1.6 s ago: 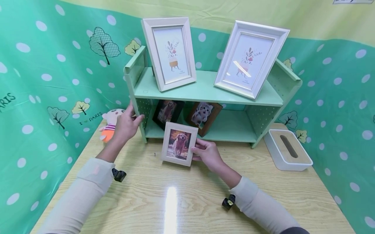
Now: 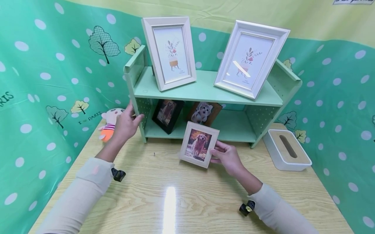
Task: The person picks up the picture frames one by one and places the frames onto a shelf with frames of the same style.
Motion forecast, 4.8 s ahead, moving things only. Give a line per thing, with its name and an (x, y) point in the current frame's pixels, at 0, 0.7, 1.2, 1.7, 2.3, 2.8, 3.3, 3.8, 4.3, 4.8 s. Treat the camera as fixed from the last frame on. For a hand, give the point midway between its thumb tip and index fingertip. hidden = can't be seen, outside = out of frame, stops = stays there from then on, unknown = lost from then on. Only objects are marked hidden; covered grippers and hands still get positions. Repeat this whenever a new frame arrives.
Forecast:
beige frame with dog photo: (199, 145) (205, 146) (214, 142) (224, 139) (231, 136) (234, 133) (236, 130) (235, 127) (236, 125) (237, 123)
right hand: (210, 145) (216, 147) (225, 144) (235, 142) (242, 138) (245, 135) (247, 133) (245, 130) (246, 128) (246, 125)

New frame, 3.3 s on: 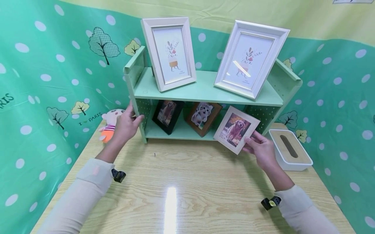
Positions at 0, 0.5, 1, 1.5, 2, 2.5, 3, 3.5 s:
beige frame with dog photo: (236, 130) (235, 127) (236, 125) (238, 123) (237, 121) (236, 120) (236, 119) hidden
right hand: (247, 133) (245, 131) (247, 128) (246, 125) (245, 123) stops

